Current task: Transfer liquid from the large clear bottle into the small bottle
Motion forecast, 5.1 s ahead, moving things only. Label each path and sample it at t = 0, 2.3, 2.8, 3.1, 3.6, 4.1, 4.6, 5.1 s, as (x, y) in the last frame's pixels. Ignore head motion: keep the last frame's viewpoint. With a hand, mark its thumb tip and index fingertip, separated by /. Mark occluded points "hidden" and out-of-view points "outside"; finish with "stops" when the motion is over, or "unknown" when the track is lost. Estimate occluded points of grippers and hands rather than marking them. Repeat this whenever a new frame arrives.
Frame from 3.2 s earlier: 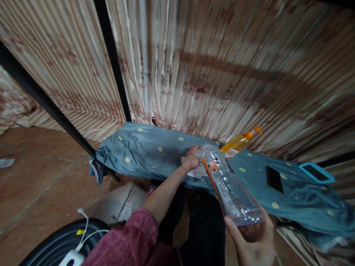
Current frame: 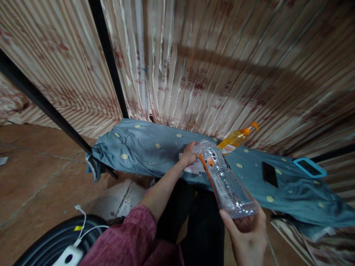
right hand: (221, 206)/(248, 195) (219, 206)/(243, 196) (218, 207)/(244, 197) (219, 207)/(244, 197) (219, 206)/(243, 197) (220, 206)/(247, 196) (219, 207)/(255, 196) (218, 206)/(253, 195)

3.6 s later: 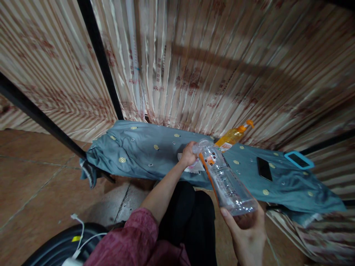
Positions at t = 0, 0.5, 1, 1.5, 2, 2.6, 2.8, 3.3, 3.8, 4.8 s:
right hand: (222, 205)/(244, 193) (222, 205)/(247, 192) (221, 205)/(255, 192) (221, 205)/(253, 191) stops

